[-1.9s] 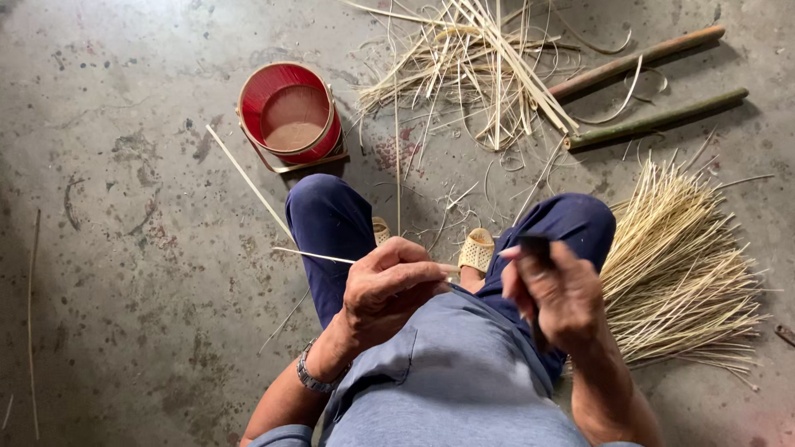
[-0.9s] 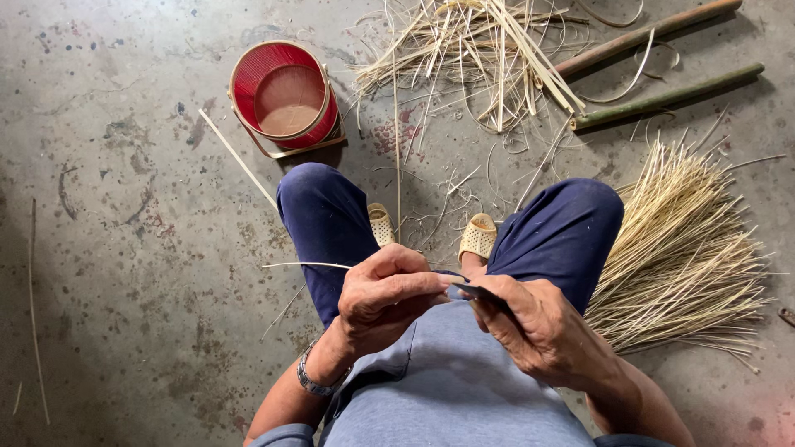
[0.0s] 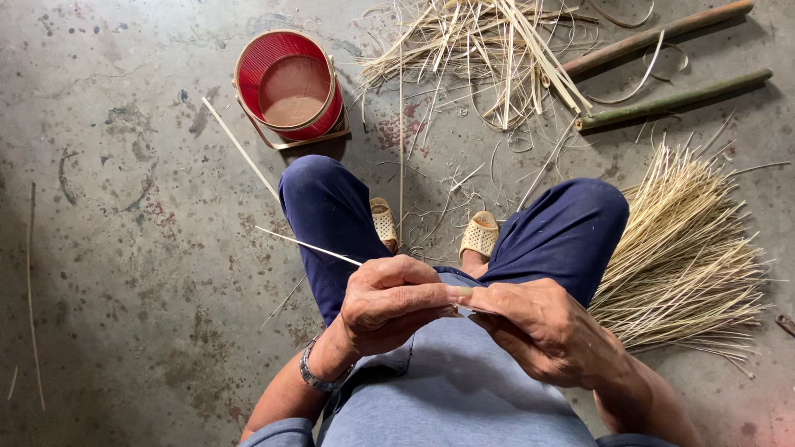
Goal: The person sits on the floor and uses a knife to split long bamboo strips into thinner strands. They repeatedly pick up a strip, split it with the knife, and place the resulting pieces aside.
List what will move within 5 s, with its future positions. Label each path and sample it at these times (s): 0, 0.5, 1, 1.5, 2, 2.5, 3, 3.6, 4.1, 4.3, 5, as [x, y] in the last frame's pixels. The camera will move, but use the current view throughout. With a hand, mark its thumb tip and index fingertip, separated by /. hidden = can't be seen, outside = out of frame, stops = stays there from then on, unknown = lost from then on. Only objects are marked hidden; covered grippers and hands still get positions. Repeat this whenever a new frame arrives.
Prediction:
dark-bladed knife: [487, 317] [486, 317] [483, 323] [482, 331] [474, 328] [488, 303] [495, 292] [497, 287] [487, 289] stops
long thin bamboo strip: [355, 262] [355, 263] [355, 265] [357, 265] [359, 266] [358, 267] [363, 272] [426, 284] [447, 287] [457, 285] [505, 288]
left hand: [457, 314]/[457, 289] [456, 312]/[454, 289] [455, 318]/[456, 292] [452, 325]/[454, 304] [454, 331]/[455, 310] [441, 301]/[436, 284] [429, 298]/[431, 271] [429, 296]/[431, 263] [441, 298]/[439, 281] [457, 301]/[460, 277] [458, 295]/[461, 274]
right hand: [479, 322]/[458, 297] [480, 325]/[460, 303] [479, 329]/[466, 304] [488, 334]/[475, 307] [481, 338]/[477, 324] [476, 318]/[476, 301] [485, 316]/[471, 290] [497, 304]/[478, 289] [486, 306]/[474, 289] [478, 303]/[470, 292] [476, 297]/[470, 285]

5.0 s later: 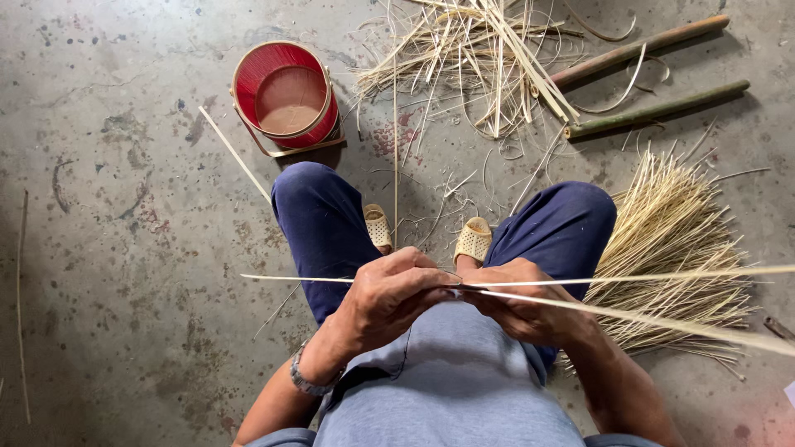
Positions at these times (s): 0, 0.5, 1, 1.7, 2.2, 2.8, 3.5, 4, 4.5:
dark-bladed knife: [475, 288] [482, 281] [497, 274] [471, 277] stops
long thin bamboo strip: [497, 289] [521, 280] [535, 274] [552, 272] [565, 264] [578, 260] [589, 257] [595, 251] [601, 243]
left hand: [451, 297]/[454, 275] [426, 294]/[423, 277] [420, 295]/[425, 263] [449, 290]/[449, 270] [428, 287]/[430, 271] [424, 288]/[424, 271] [416, 287]/[419, 276] [435, 297]/[441, 267] [415, 284]/[418, 271]
right hand: [469, 300]/[463, 288] [477, 296]/[469, 289] [493, 291]/[480, 281] [468, 293]/[454, 281] [469, 291]/[460, 282] [469, 288]/[456, 276] [475, 290]/[458, 276] [461, 292]/[451, 282] [464, 292]/[451, 280]

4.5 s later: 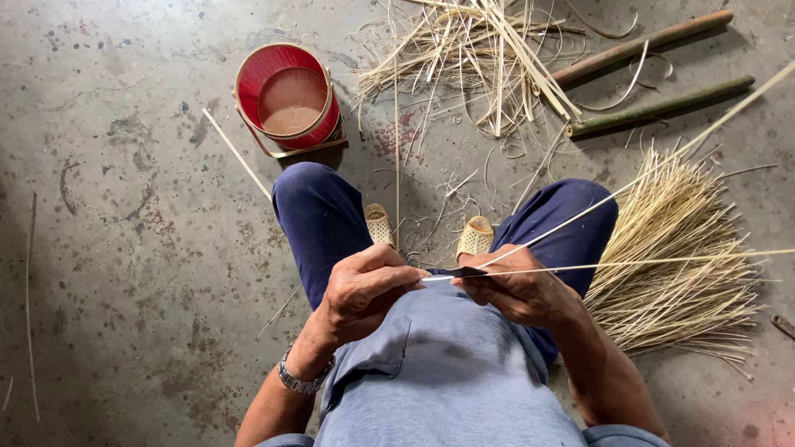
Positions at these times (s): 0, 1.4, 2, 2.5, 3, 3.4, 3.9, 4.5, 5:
dark-bladed knife: [472, 272] [458, 273] [523, 255] [507, 252] [529, 272] [640, 296] [615, 317] [618, 343] [576, 245]
long thin bamboo strip: [602, 242] [563, 160] [453, 170] [465, 171] [438, 75] [628, 101] [676, 245] hidden hidden
left hand: [416, 285]/[419, 271] [500, 249]/[507, 241] [458, 137]/[463, 131] [467, 142]/[471, 137] [456, 129]/[467, 132] [429, 154]/[435, 156] [433, 193]/[431, 198] [439, 188]/[436, 193] [416, 197]/[403, 202]
right hand: [466, 292]/[452, 281] [463, 290]/[453, 283] [485, 257]/[475, 251] [470, 231]/[463, 226] [486, 245]/[480, 245] [614, 248]/[615, 258] [608, 269]/[606, 277] [608, 269]/[637, 288] [567, 226]/[549, 225]

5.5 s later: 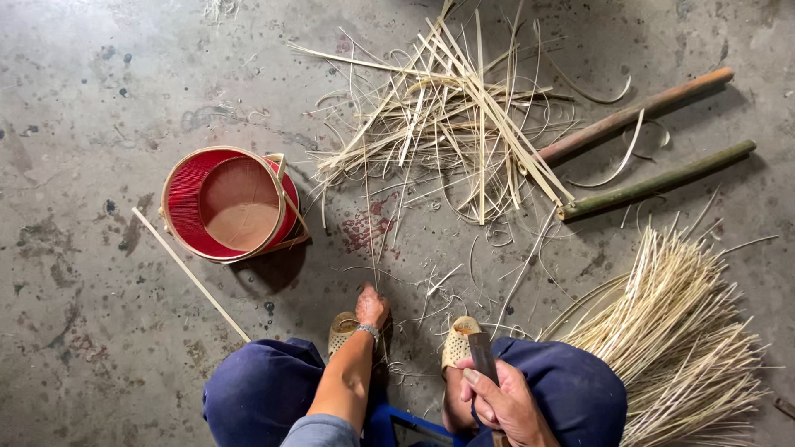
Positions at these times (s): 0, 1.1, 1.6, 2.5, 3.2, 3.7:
dark-bladed knife: [489, 385] outside outside outside outside outside
long thin bamboo strip: [371, 236] [618, 427] outside outside outside outside
left hand: [382, 290]/[372, 283] outside outside outside outside outside
right hand: [468, 370]/[456, 359] outside outside outside outside outside

